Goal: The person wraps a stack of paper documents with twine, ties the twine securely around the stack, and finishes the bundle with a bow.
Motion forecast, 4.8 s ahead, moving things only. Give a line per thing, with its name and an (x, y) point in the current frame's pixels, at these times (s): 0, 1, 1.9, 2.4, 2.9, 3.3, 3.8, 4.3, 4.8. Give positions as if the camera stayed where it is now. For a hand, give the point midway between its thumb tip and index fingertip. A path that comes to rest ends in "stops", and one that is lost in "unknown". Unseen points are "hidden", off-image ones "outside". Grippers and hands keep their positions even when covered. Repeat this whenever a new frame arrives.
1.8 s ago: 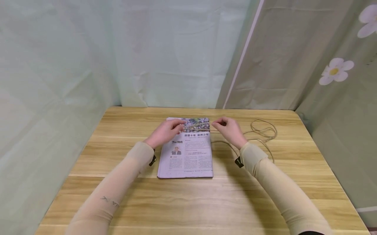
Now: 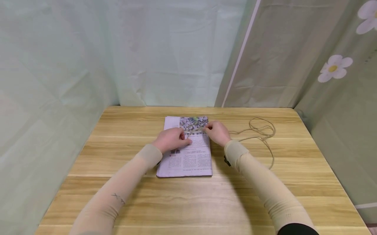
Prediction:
length of brown twine: (201, 131) (211, 134) (206, 135) (206, 135) (205, 135) (204, 135) (202, 135) (199, 136) (198, 136)
left hand: (180, 141) (168, 134) (124, 135) (122, 131) (156, 136) (154, 136) (141, 130) (120, 131) (117, 129)
right hand: (197, 130) (237, 133) (245, 137) (245, 139) (238, 139) stops

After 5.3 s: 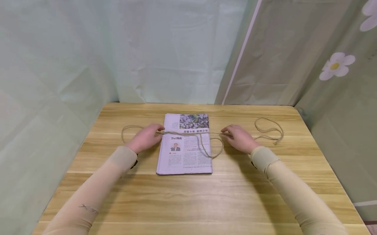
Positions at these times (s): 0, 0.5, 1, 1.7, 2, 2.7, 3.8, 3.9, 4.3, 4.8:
length of brown twine: (197, 134) (195, 135) (190, 136) (185, 137) (185, 137) stops
left hand: (156, 132) (154, 134) (134, 129) (120, 133) (144, 136) (140, 137) (154, 141) (153, 141) (151, 141) (152, 146)
right hand: (218, 134) (214, 138) (219, 138) (223, 136) (216, 136) (206, 140) (203, 139) (204, 139) (206, 139) (206, 134)

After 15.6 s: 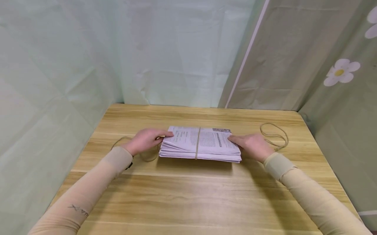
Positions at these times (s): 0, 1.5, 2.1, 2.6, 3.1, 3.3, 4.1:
left hand: (161, 138) (164, 149) (149, 140) (117, 137) (109, 146) (107, 144) (85, 117)
right hand: (227, 142) (221, 148) (226, 145) (210, 141) (180, 148) (171, 151) (169, 152)

